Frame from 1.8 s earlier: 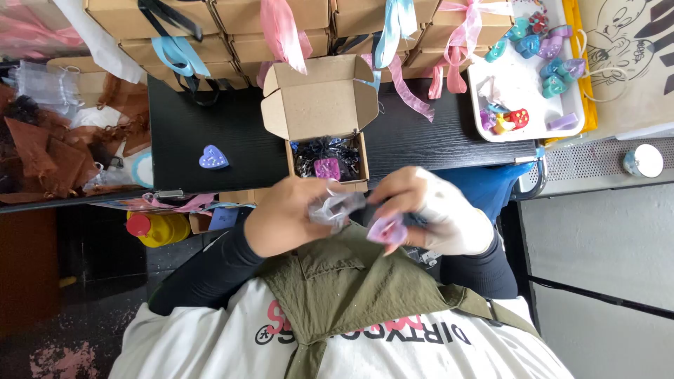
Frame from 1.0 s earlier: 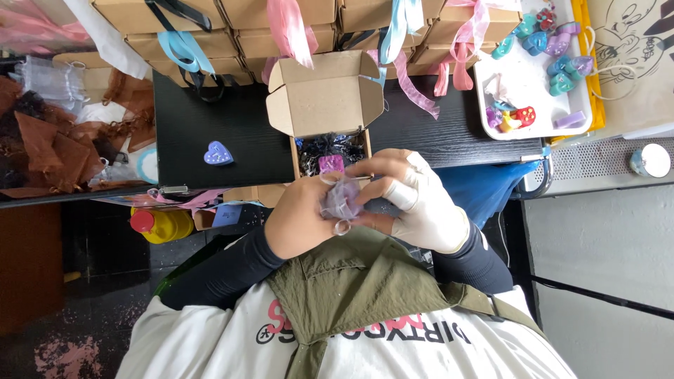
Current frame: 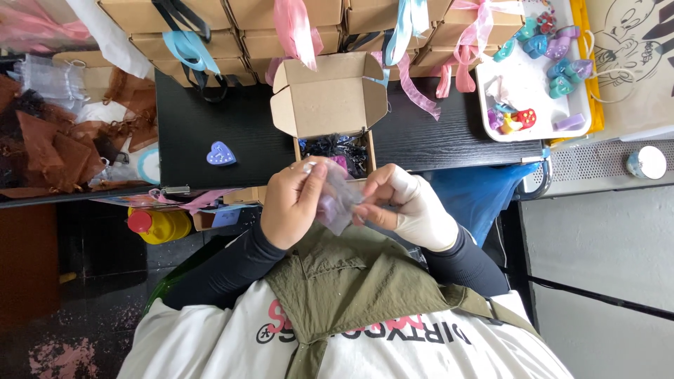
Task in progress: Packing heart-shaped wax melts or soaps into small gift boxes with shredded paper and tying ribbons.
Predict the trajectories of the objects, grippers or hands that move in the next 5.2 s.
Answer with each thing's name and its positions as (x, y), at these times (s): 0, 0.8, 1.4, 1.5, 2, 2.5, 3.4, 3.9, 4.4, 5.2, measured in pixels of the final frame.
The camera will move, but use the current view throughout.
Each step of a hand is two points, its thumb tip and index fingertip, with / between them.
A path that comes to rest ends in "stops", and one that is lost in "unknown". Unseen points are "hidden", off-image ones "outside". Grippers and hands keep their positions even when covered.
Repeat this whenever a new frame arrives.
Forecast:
pink heart-shaped wax melt: (331, 207) (348, 186) (352, 150) stops
sheer organza drawstring pouch: (336, 199) (348, 183) (350, 144) (351, 145) (345, 146) stops
blue-purple speckled heart wax melt: (220, 155) (220, 155) (220, 155) (220, 155) (220, 155) (223, 150) (382, 199) (347, 208) (389, 197) (343, 227)
sheer organza drawstring pouch: hidden hidden hidden hidden hidden hidden (316, 187) (313, 181) (321, 174) (322, 174)
left hand: (322, 163)/(338, 172) (322, 141)/(335, 150) (318, 184)/(312, 179) (319, 185)/(312, 179) (282, 168)/(261, 151) (237, 162)/(214, 145) (308, 177)/(321, 129) (316, 184)/(304, 120) (316, 167)/(316, 165) (302, 154)/(319, 187)
right hand: (364, 212)/(371, 198) (339, 203)/(342, 173) (353, 162)/(358, 135) (352, 159)/(360, 138) (356, 143)/(367, 126) (353, 141)/(359, 132) (376, 221)/(369, 182) (342, 232)/(336, 191) (375, 219)/(386, 179) (324, 232)/(346, 216)

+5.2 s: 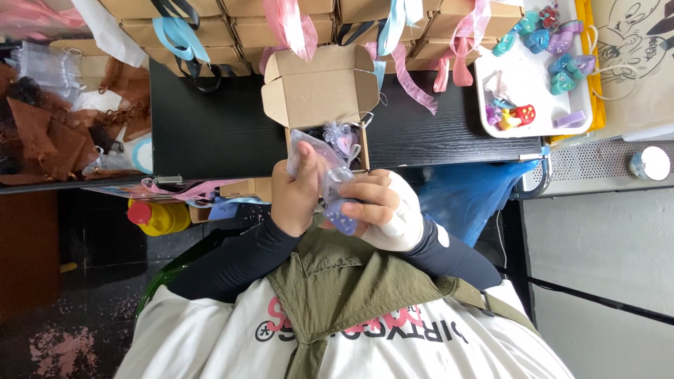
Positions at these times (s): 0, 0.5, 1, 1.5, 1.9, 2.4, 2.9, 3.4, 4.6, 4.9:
blue-purple speckled heart wax melt: (342, 217) (356, 184) (353, 180) (343, 194) (335, 210) (313, 196) (321, 185) (377, 122) (313, 141) (313, 141)
sheer organza drawstring pouch: (322, 166) (325, 165) (327, 175) (348, 191) (338, 201) (318, 195) (324, 182) (381, 118) (313, 137) (313, 137)
left hand: (303, 146)/(319, 180) (328, 171)/(348, 181) (338, 194)/(357, 177) (334, 201)/(369, 181) (337, 190)/(345, 186) (298, 149)/(306, 151) (287, 135)/(292, 135) (335, 174)/(312, 153) (303, 147)/(288, 126) (315, 152)/(304, 133)
right hand: (323, 225)/(346, 207) (343, 191)/(360, 160) (339, 202)/(367, 171) (377, 218)/(376, 197) (358, 209)/(365, 205) (360, 227)/(352, 209) (321, 208)/(326, 170) (382, 117)/(391, 101) (316, 153)/(339, 112) (354, 157)/(374, 101)

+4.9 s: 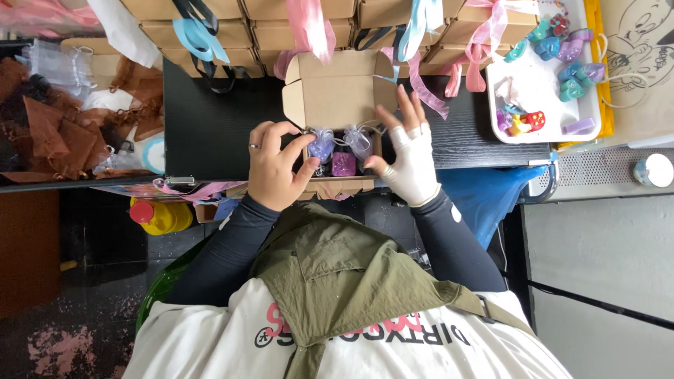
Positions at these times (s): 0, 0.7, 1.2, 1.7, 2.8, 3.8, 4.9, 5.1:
small brown cardboard gift box: (341, 131) (346, 134) (343, 136) (341, 136) (341, 160) (343, 178) (353, 186) (349, 175)
pink heart-shaped wax melt: (361, 147) (363, 153) (357, 153) (358, 157) (356, 165) hidden hidden hidden
sheer organza drawstring pouch: (358, 142) (361, 149) (357, 150) (357, 153) (354, 162) hidden hidden hidden
blue-purple speckled heart wax melt: (320, 147) (323, 150) (318, 152) (318, 152) (313, 163) hidden hidden hidden
sheer organza drawstring pouch: (320, 143) (324, 146) (318, 149) (318, 149) (313, 160) hidden hidden hidden
left hand: (319, 157)/(309, 137) (338, 180)/(321, 136) (334, 191)/(291, 114) (332, 192)/(284, 116) (330, 196)/(284, 124) (327, 187)/(313, 149) (329, 204)/(324, 178) (327, 195)/(329, 184)
right hand: (359, 163)/(379, 107) (351, 192)/(370, 168) (352, 188)/(352, 176) (384, 156)/(392, 134) (409, 163)/(376, 115) (366, 223)/(390, 153) (381, 208)/(388, 180) (375, 190)/(379, 186)

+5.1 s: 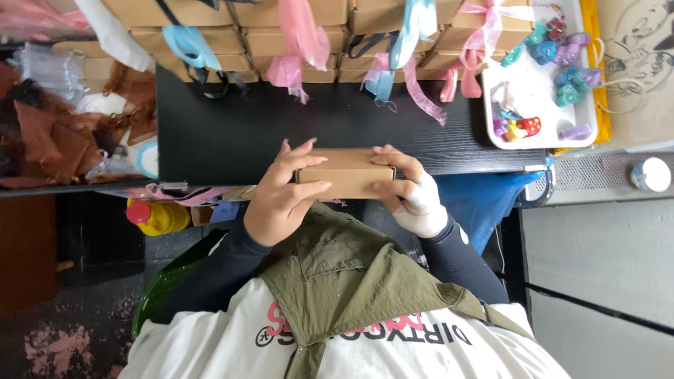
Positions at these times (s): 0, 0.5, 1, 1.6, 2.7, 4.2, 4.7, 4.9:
small brown cardboard gift box: (345, 174) (338, 126) (352, 108) stops
sheer pink ribbon: hidden hidden (184, 193) (158, 198) (285, 210) (417, 190) (374, 200) (365, 203)
thin black ribbon: hidden hidden hidden hidden (220, 218) (130, 160) (165, 166) (194, 167)
left hand: (323, 195)/(325, 183) (221, 183)/(203, 182) (147, 190)/(144, 191) (132, 183)/(129, 181) (251, 203)/(243, 201) (166, 254)/(163, 250) (141, 173)/(135, 172) (144, 177)/(139, 177)
right hand: (372, 189)/(375, 186) (338, 185)/(337, 151) (348, 154)/(354, 133) (355, 147)/(356, 133) (281, 194)/(277, 198) (404, 146)/(416, 150) (350, 172)/(365, 175) (347, 177)/(362, 180)

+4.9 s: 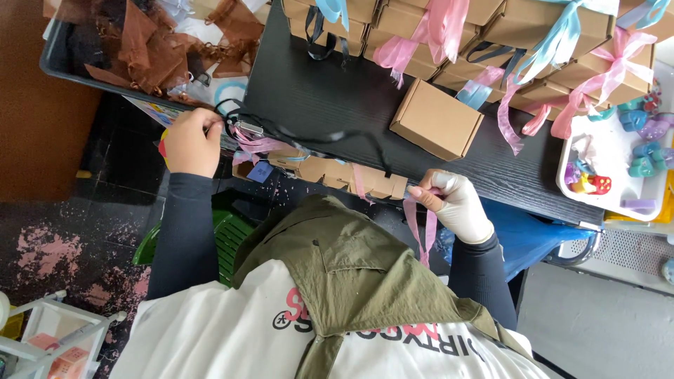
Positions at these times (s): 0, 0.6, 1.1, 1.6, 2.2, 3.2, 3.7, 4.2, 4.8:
sheer pink ribbon: (419, 223) (426, 224) (435, 232) (437, 232) (413, 190) (456, 223) (455, 217) (450, 213) (445, 215)
thin black ribbon: (284, 132) (211, 55) (240, 54) (273, 54) (273, 54) (246, 62) (237, 36) (241, 32) (223, 10)
left hand: (219, 123)/(215, 121) outside (203, 54)/(193, 47) (316, 111)/(309, 113) (337, 167)/(337, 158) (192, 25)/(200, 26) (218, 53)/(215, 44) (235, 73)/(247, 75) (212, 33)/(206, 6)
right hand: (411, 192)/(424, 200) (417, 190)/(425, 201) (416, 190)/(424, 202) (415, 197)/(412, 195) (459, 185)/(456, 187) (466, 183)/(461, 184) (465, 184)/(459, 184) (463, 177)/(457, 178) (449, 183)/(444, 183)

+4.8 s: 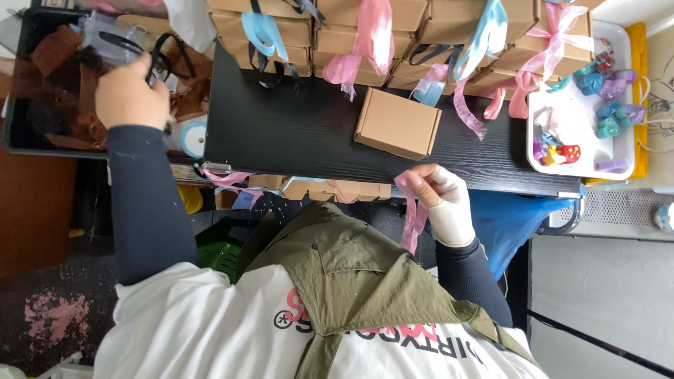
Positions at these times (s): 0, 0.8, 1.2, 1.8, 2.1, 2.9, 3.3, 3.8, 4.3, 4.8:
small brown cardboard gift box: (397, 123) (397, 123) (397, 123) (412, 134) (400, 150) (372, 191) (366, 162) (385, 154) (385, 154) (377, 160)
sheer pink ribbon: (413, 211) (393, 182) (383, 197) (369, 217) (408, 229) (410, 222) (425, 173) (428, 163) (468, 189) (427, 162)
thin black ribbon: (153, 58) (175, 67) stops
left hand: (153, 79)/(141, 55) (359, 177)/(350, 190) (280, 174)/(294, 173) (327, 201)/(341, 196) (364, 177)/(375, 181) (348, 176)/(356, 155) (345, 144)/(340, 126) (351, 140)/(331, 97) (459, 182)/(512, 135) (384, 205)/(414, 121)
right hand: (411, 178)/(406, 180) (419, 195)/(423, 172) (446, 204)/(450, 178) (412, 170)/(445, 117) (391, 194)/(441, 147) (417, 190)/(412, 207) (442, 173)/(444, 185) (460, 160)/(464, 167) (409, 153)/(409, 142) (463, 143)/(437, 139)

